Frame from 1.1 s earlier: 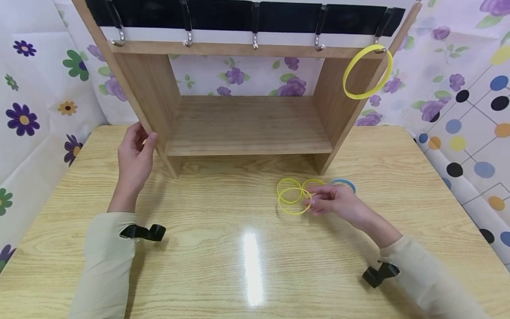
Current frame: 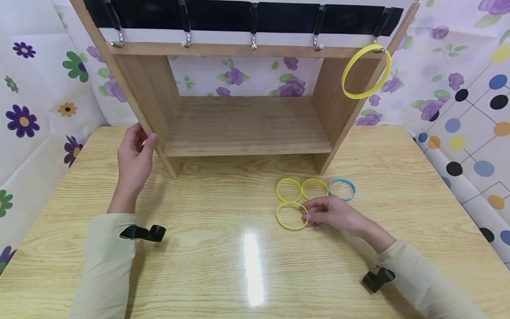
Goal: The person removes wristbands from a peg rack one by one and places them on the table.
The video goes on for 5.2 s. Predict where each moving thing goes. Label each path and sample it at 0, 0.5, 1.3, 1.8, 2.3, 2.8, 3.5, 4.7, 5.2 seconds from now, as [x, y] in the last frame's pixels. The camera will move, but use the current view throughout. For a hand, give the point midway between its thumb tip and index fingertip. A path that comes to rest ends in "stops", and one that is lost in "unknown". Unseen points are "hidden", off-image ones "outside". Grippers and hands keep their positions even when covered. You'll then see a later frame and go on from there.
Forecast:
yellow wristband: [367, 72] [367, 72] [367, 72] [367, 72] [367, 72] [367, 72] [366, 73] [375, 59] [348, 94]
right hand: [300, 210] [301, 210] [314, 191] [334, 156] [351, 124] [357, 104] [359, 94] [373, 80] [353, 107]

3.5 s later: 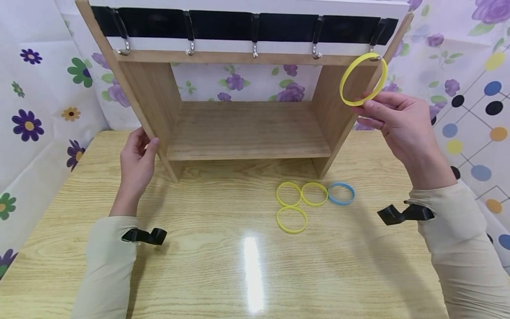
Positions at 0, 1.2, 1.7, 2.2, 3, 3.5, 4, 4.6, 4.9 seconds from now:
yellow wristband: [363, 80] [372, 66] [346, 100] [332, 128] [331, 163] [326, 187] [327, 203] [326, 215] [325, 217]
right hand: [356, 100] [370, 87] [351, 112] [340, 135] [338, 164] [333, 182] [334, 199] [334, 209] [333, 211]

